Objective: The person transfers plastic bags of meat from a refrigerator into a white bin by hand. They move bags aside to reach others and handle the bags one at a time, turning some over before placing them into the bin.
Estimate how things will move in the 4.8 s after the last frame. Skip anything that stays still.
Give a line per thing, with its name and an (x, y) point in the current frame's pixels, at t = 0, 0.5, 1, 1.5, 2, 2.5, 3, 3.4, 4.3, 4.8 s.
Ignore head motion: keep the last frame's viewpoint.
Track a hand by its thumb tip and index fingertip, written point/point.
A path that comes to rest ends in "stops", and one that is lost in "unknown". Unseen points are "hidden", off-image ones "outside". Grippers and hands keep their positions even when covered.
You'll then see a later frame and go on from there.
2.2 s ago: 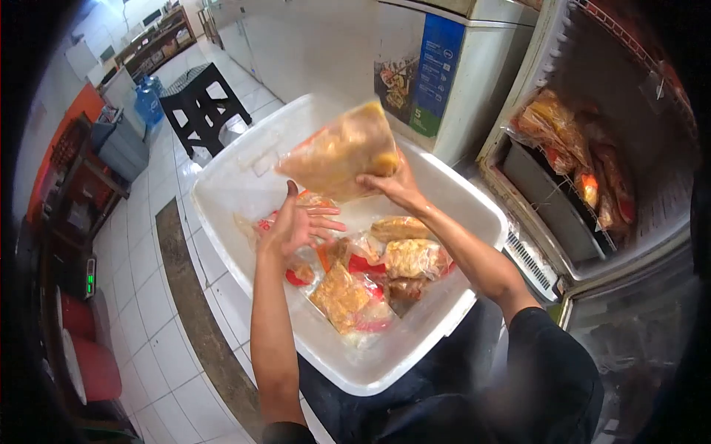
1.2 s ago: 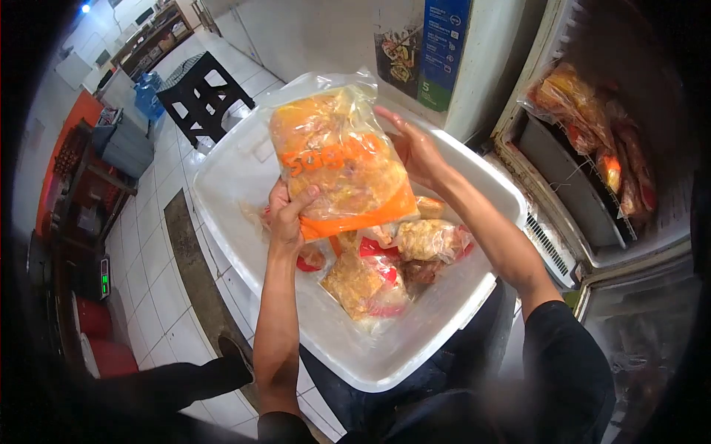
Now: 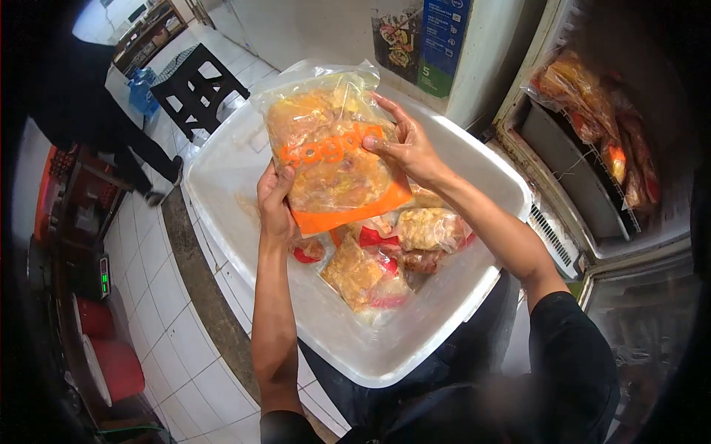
orange-label bag of meat: (333, 153) (328, 152) (327, 149) (327, 151) (336, 156) (393, 179) (661, 134) (666, 129) hidden hidden
orange-label bag of meat: (425, 196) (425, 196) (425, 196) (425, 196) (425, 196) (425, 196) (425, 196) (425, 196) (425, 196) (396, 198)
left hand: (288, 164)/(299, 146) (292, 171)/(296, 148) (295, 173)/(296, 149) (299, 173)/(297, 151) (292, 170)/(297, 149) (333, 176)/(354, 153) (367, 234)/(360, 149) (298, 175)/(329, 134) (334, 193)/(330, 192) (315, 190)/(310, 189)
right hand: (365, 142)/(371, 99) (366, 142)/(369, 102) (366, 142)/(373, 102) (368, 144)/(374, 103) (364, 144)/(371, 105) (425, 194)/(402, 145) (677, 169)/(670, 130) unknown

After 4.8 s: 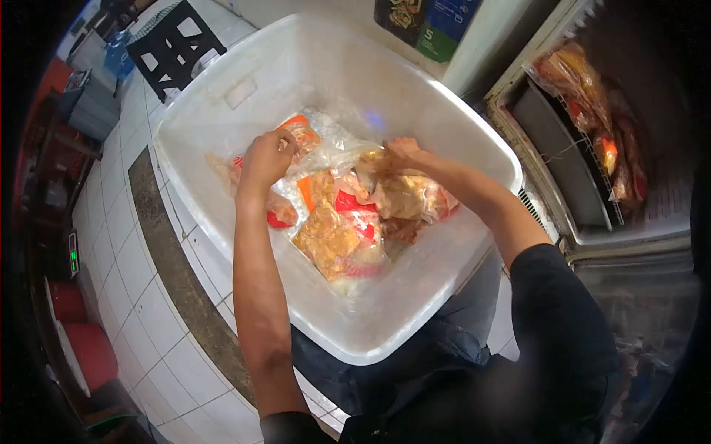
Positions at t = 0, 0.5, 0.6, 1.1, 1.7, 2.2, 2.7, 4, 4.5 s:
orange-label bag of meat: (378, 163) (308, 99) (340, 108) (396, 167) (364, 140) (288, 85) (301, 98) (657, 113) hidden
left hand: (297, 144)/(291, 144) (304, 109)/(303, 99) (292, 106)/(291, 96) (283, 111)/(261, 99) (312, 151)/(300, 146) (263, 111)/(280, 96) (272, 140)/(280, 104) (340, 140)/(324, 89) (337, 142)/(331, 119)
right hand: (386, 166)/(388, 150) (307, 124)/(313, 105) (295, 124)/(294, 108) (398, 139)/(408, 138) (374, 140)/(383, 126) (310, 137)/(306, 103) (351, 111)/(335, 72) (666, 139)/(656, 123) (651, 104)/(651, 104)

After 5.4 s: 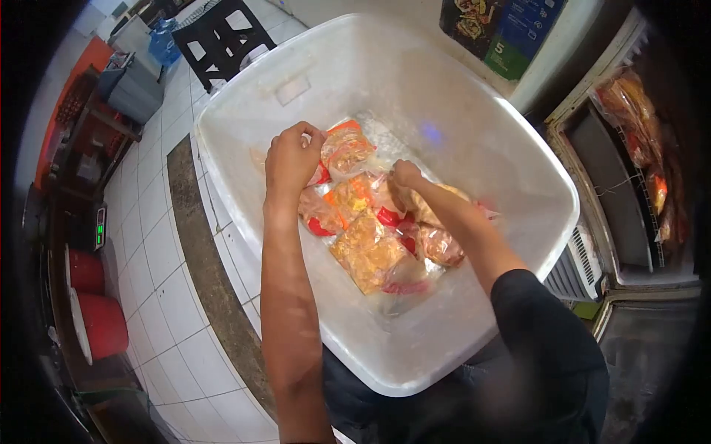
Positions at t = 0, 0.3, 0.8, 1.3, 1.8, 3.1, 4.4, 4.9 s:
orange-label bag of meat: (361, 194) (355, 152) (429, 89) (404, 76) (380, 73) hidden hidden hidden
left hand: (321, 134)/(311, 138) (339, 151)/(317, 128) (368, 132)/(363, 104) (347, 119)/(349, 87) (314, 116)/(328, 90) (372, 158)/(368, 128) (371, 166)/(363, 142) (369, 176)/(361, 152)
right hand: (388, 175)/(395, 171) (377, 144)/(370, 137) outside outside outside unknown

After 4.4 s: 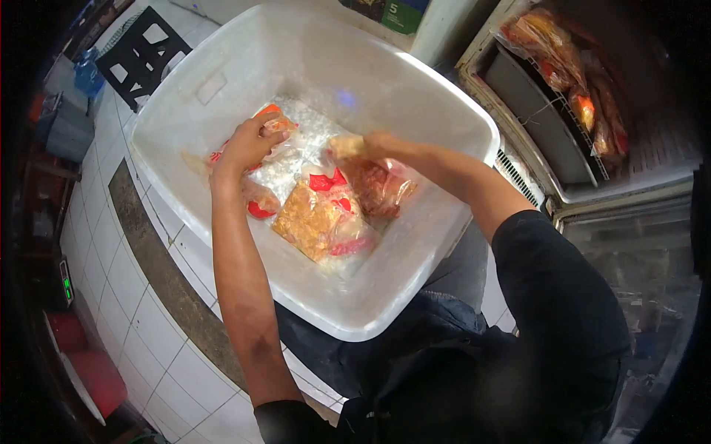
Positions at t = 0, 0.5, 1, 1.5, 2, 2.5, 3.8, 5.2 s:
orange-label bag of darker meat: (381, 191) (383, 190) (375, 181) (320, 89) (314, 105) (280, 102) (403, 44) (329, 92)
red-label bag of yellow meat: (351, 150) (337, 164) stops
left hand: (285, 136)/(276, 117) (286, 145)/(277, 127) (288, 153)/(280, 127) (324, 120)/(301, 76) (272, 85)/(275, 79) (231, 86)/(241, 79) (258, 86)/(259, 70) (164, 111)/(187, 108)
right hand: (356, 158)/(365, 150) (377, 197)/(377, 193) (379, 162)/(374, 159) (326, 52)/(316, 51) (372, 23)/(355, 32) (318, 98)/(303, 88) (411, 66)/(403, 65) (358, 87)/(357, 90)

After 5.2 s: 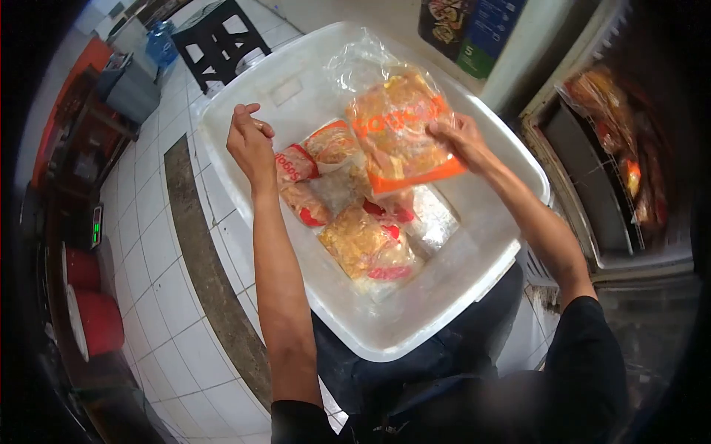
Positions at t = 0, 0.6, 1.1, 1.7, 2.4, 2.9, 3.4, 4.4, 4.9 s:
orange-label bag of darker meat: (404, 128) (373, 127) stops
red-label bag of yellow meat: (387, 200) (376, 180) (356, 160) (348, 102) (356, 96) stops
orange-label bag of yellow meat: (359, 241) (359, 241) (359, 241) (359, 241) (340, 195) (336, 66) (370, 88) (417, 79) (670, 137)
left hand: (244, 106)/(266, 108) (230, 112)/(246, 122) (314, 128)/(301, 121) (337, 149)/(318, 128) (307, 122)/(311, 124) (357, 118)/(353, 110) (351, 110)/(351, 115) (346, 136)/(354, 96) (332, 115)/(336, 69)
right hand: (428, 124)/(426, 126) (388, 195)/(396, 188) (377, 138)/(385, 143) (351, 141)/(354, 143) (343, 139)/(334, 148) outside (472, 70)/(428, 74) (481, 125)/(455, 95) (683, 172)/(677, 162)

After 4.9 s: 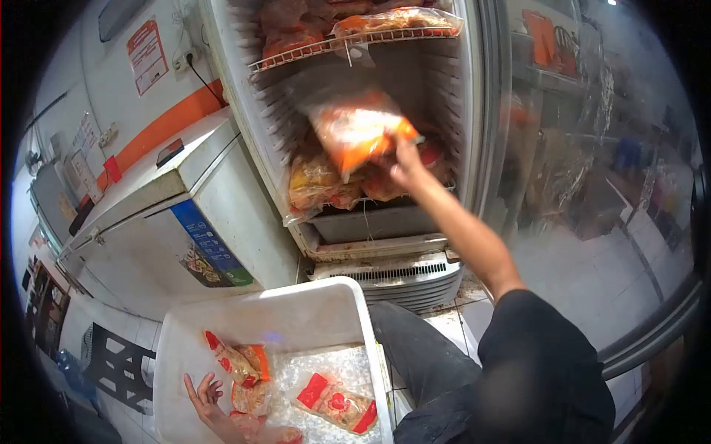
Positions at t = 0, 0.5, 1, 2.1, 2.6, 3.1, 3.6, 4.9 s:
orange-label bag of yellow meat: (358, 131) (405, 109) (410, 104) (410, 104) (410, 104) (410, 104) (410, 104) hidden
clear bag of yellow-orange meat: (315, 178) (315, 178) (311, 179) (324, 98) (321, 116) (317, 100) stops
clear bag of orange-brown meat: hidden hidden hidden (321, 182) (321, 182) (308, 185) (337, 100) (330, 112)
red-label bag of dark meat: (398, 148) (398, 148) (398, 148) (398, 148) (398, 148) (398, 148) hidden (409, 119)
left hand: (203, 406)/(187, 375) (206, 398)/(191, 373) (221, 407)/(203, 397) outside (216, 443)/outside (221, 443)/outside (219, 442)/(207, 443) (215, 439)/(205, 442)
right hand: (386, 129)/(380, 130) (406, 108)/(403, 106) (312, 191)/(301, 160) (330, 85)/(335, 81) (311, 127)/(312, 113) (316, 181)/(306, 171) (353, 89)/(347, 95) (421, 119)/(424, 112)

